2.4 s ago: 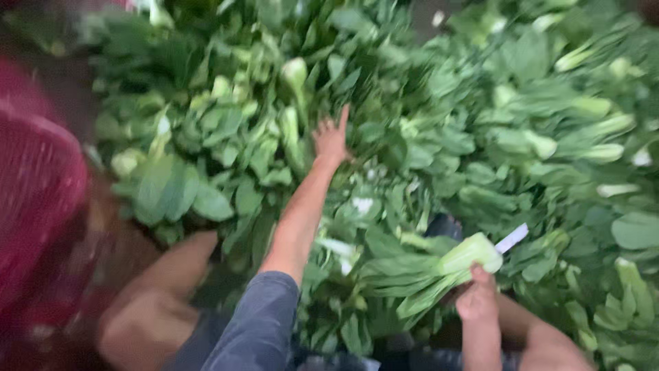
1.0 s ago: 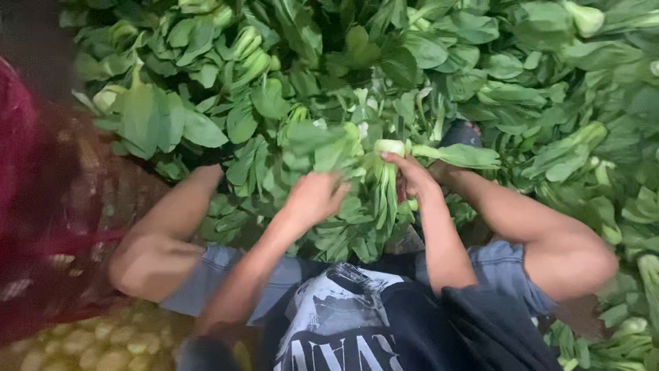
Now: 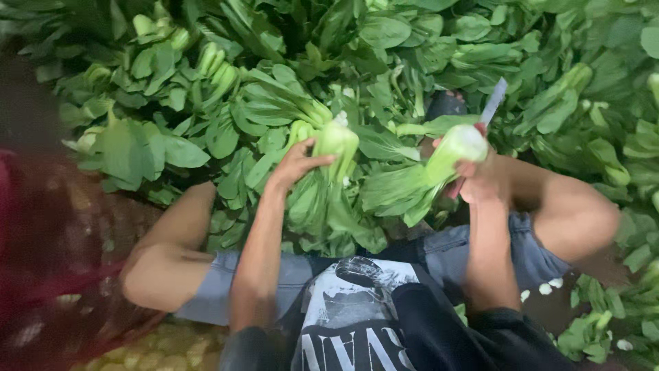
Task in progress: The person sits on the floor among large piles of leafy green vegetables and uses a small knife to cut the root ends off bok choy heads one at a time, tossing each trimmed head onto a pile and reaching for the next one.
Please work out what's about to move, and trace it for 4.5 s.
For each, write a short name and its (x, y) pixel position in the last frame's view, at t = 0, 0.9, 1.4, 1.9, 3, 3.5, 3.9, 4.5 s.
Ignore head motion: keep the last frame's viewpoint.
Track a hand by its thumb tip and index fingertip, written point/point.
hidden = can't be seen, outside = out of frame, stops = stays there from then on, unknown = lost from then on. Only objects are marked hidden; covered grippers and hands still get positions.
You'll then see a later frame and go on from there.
small knife with red handle: (490, 109) (350, 157) (428, 97) (371, 166) (418, 127) (378, 156) (444, 100) (514, 53)
bok choy head: (438, 170) (361, 180) (421, 162) (338, 204) hidden hidden hidden hidden
bok choy head: (333, 163) (332, 147) (325, 163) (318, 187) hidden hidden hidden hidden
bok choy head: hidden hidden hidden hidden (359, 132) (366, 140) (365, 144) (464, 128)
bok choy head: (290, 106) (290, 106) (290, 106) (290, 106) (290, 106) (290, 106) (290, 106) (274, 99)
left hand: (335, 160)/(333, 139) (353, 172)/(321, 127) (303, 144)/(316, 131) (295, 143)/(298, 138) (362, 153)/(351, 107) (386, 166)/(374, 124) (381, 161)/(372, 122) (325, 113)/(326, 99)
right hand: (453, 163)/(450, 131) (358, 193)/(369, 157) (418, 167)/(408, 129) (349, 185)/(336, 177) (441, 117)/(430, 134) (409, 130)/(403, 150) (419, 123)/(422, 114) (484, 139)/(475, 90)

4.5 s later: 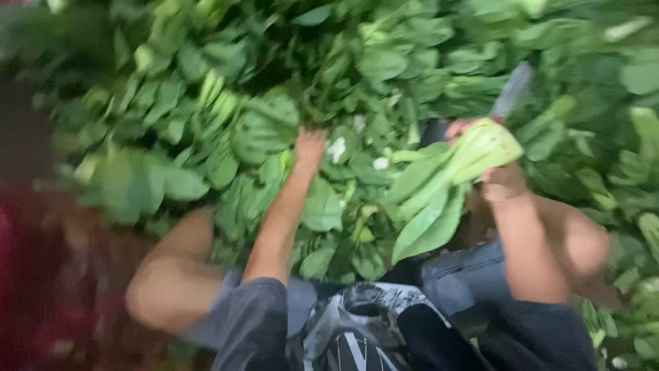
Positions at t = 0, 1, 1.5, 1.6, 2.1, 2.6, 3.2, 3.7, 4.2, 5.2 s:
small knife with red handle: (509, 97) (382, 161) (375, 184) (373, 183) (382, 174) (377, 178) (372, 183) (435, 142) (527, 83) (425, 137)
bok choy head: (463, 165) (395, 186) (389, 202) (388, 201) (397, 196) (404, 171) (361, 237) hidden hidden hidden
bok choy head: (273, 129) (349, 153) (359, 167) (360, 169) (356, 173) (363, 193) (344, 230) hidden hidden hidden
small bok choy head: (300, 180) (300, 180) (300, 180) (300, 180) (300, 180) (300, 180) (311, 185) (316, 187) (304, 169) (340, 184)
left hand: (322, 141)/(323, 127) (360, 177)/(350, 138) (362, 196)/(361, 161) (362, 200)/(361, 165) (358, 202)/(357, 167) (356, 214)/(359, 177) (311, 146)/(322, 152) (323, 159)/(302, 150) (304, 159)/(289, 152) (351, 183)/(353, 161)
right hand: (483, 177)/(472, 128) (390, 204)/(404, 167) (389, 219)/(401, 184) (389, 217)/(401, 182) (399, 210)/(410, 174) (400, 197)/(409, 160) (368, 223)/(363, 195) (466, 120)/(461, 118) (496, 114)/(479, 119) (415, 141)/(413, 165)

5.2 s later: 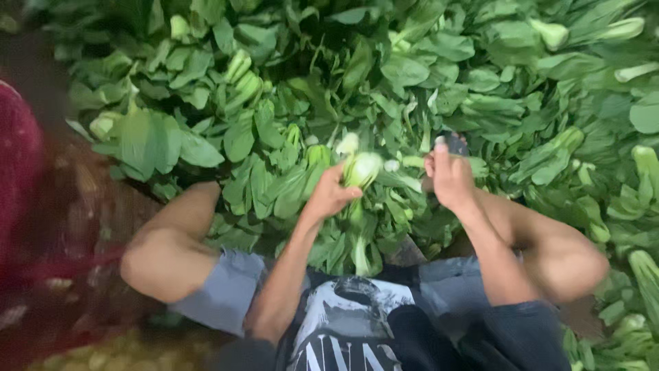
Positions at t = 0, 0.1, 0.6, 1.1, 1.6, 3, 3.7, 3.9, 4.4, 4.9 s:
small knife with red handle: (441, 147) (421, 156) (426, 158) (461, 135) hidden (524, 117) (530, 118) (516, 119) (516, 121) (501, 126)
small bok choy head: (361, 173) (370, 172) (426, 208) (439, 181) (415, 178) (463, 164) (484, 160) (476, 160) (476, 161) (471, 167)
small bok choy head: (290, 153) (290, 153) (290, 153) (291, 130) (319, 125) (444, 137) (460, 140) (452, 141) (453, 141) (447, 151)
bok choy head: hidden hidden hidden hidden hidden hidden hidden hidden (329, 152) (316, 125)
bok choy head: hidden hidden hidden hidden hidden hidden hidden (363, 136) (385, 97) (383, 101)
left hand: (364, 180)/(368, 160) (360, 166)/(368, 151) (371, 177)/(371, 177) (317, 129)/(306, 127) (324, 143)/(317, 120) (345, 158)/(334, 156) (351, 97)/(346, 100) (365, 156)/(349, 144) (314, 121)/(297, 139) (330, 109)/(313, 107)
right hand: (431, 150)/(425, 173) (422, 163)/(410, 174) (424, 200)/(410, 187) (439, 190)/(434, 167) (398, 190)/(410, 176) (473, 140)/(470, 125) (483, 148)/(480, 131) (473, 151)/(471, 134) (468, 155)/(468, 135) (450, 169)/(453, 140)

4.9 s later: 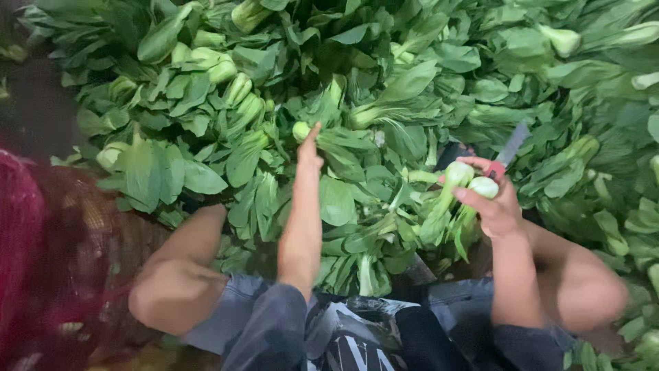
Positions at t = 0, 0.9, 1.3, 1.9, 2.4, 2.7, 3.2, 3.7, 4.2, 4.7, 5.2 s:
small knife with red handle: (509, 150) (418, 199) (419, 200) (421, 201) (422, 202) (414, 200) (399, 197) (382, 192) (364, 204) (435, 154) (635, 139)
small bok choy head: (477, 198) (427, 211) (417, 208) (384, 237) (408, 238) (482, 243) hidden hidden hidden hidden hidden
small bok choy head: (450, 189) (419, 195) (405, 198) (373, 228) hidden hidden hidden hidden hidden hidden hidden
bok choy head: (319, 142) (394, 201) (347, 207) (354, 232) (377, 227) (505, 202) hidden hidden hidden hidden hidden
large bok choy head: (323, 193) (323, 193) hidden hidden hidden hidden (323, 177) (339, 179) (358, 193) (418, 208) (517, 200)
left hand: (332, 126)/(316, 123) (410, 218)/(394, 185) (355, 191)/(350, 182) (354, 197)/(358, 192) (341, 189)/(343, 191) (335, 198)/(342, 198) (343, 177)/(312, 169) (361, 205)/(324, 160) (370, 219)/(347, 176) (378, 182)/(380, 174) (374, 128)/(369, 95)
right hand: (456, 194)/(458, 163) (422, 213)/(431, 189) (396, 221)/(416, 196) (362, 244)/(376, 217) (391, 237)/(375, 224) (435, 202)/(427, 184) (411, 196)/(433, 167) (412, 184)/(408, 194) (392, 184)/(402, 195) (424, 202)/(425, 174) (608, 222)/(584, 166)

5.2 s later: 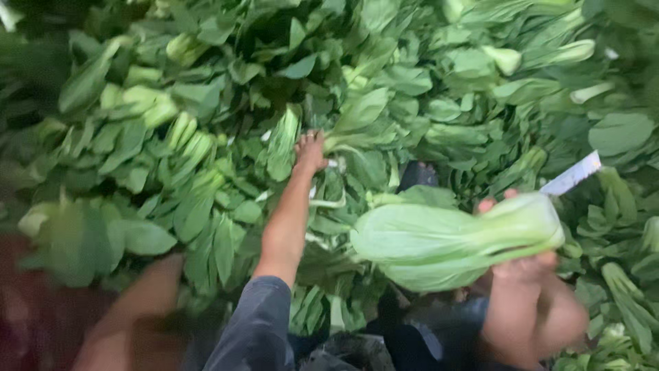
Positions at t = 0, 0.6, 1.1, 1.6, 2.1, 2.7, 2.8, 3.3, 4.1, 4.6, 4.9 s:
small knife with red handle: (566, 177) (523, 200) (371, 245) (348, 255) hidden hidden hidden hidden (388, 199) (358, 221) (365, 221)
large bok choy head: (468, 237) (445, 261) (382, 269) (366, 278) (399, 232) (371, 269) (429, 231) hidden hidden hidden hidden
bok choy head: (352, 134) (286, 164) (329, 216) (335, 234) (323, 239) (345, 248) (400, 197) hidden hidden hidden hidden
bok choy head: (282, 142) (282, 142) (282, 142) (282, 142) (282, 142) (282, 142) (282, 142) (284, 131) (321, 175) (336, 213) (332, 215)
left hand: (331, 157)/(323, 124) (280, 171)/(266, 142) (350, 241)/(319, 198) (353, 261)/(323, 219) (325, 254)/(315, 217) (251, 233)/(269, 224) (240, 226)/(253, 218) (294, 135)/(280, 121) (340, 194)/(318, 163) (353, 242)/(332, 207) (355, 247)/(334, 207)
right hand: (551, 260)/(525, 200) (481, 284)/(466, 215) (382, 291)/(383, 245) (367, 295)/(370, 256) (387, 245)/(395, 202) (386, 236)/(368, 222) (410, 214)/(398, 200) (470, 176)/(464, 169) (419, 204)/(413, 204) (392, 198)/(404, 215) (396, 207)/(389, 219)

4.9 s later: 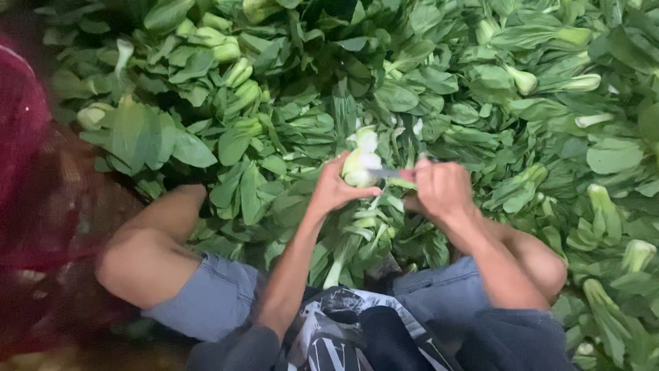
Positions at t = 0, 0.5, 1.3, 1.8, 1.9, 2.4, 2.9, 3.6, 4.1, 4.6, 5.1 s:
small knife with red handle: (391, 173) (380, 189) (409, 172) (516, 193) (542, 198) (383, 179) (410, 175) (435, 172) (466, 176) (503, 181) (548, 187)
bok choy head: (360, 169) (370, 182) (394, 193) hidden hidden hidden hidden hidden hidden hidden hidden
bok choy head: (238, 138) (238, 138) (238, 138) (245, 124) (262, 137) (355, 174) (366, 198) (403, 185) (406, 157) (520, 118) hidden
bok choy head: hidden hidden hidden hidden hidden (254, 168) (254, 168) (254, 168) (254, 168) (256, 161) (274, 154)
left hand: (379, 192)/(365, 158) (382, 212)/(379, 176) (340, 162)/(320, 155) (264, 140)/(248, 121) (277, 151)/(259, 131) (360, 197)/(354, 153) (360, 218)/(371, 185) (342, 200)/(332, 213) (322, 195)/(311, 200) (266, 166)/(240, 148) (286, 170)/(271, 153)
right hand: (422, 161)/(411, 177) (416, 170)/(415, 187) (387, 194)/(390, 192) (388, 187)/(395, 190) (411, 172)/(412, 179) (406, 176)/(404, 183) (414, 167)/(412, 181) (419, 183)/(418, 184) (395, 169)/(411, 142) (402, 192)/(398, 179) (388, 181)/(391, 174)

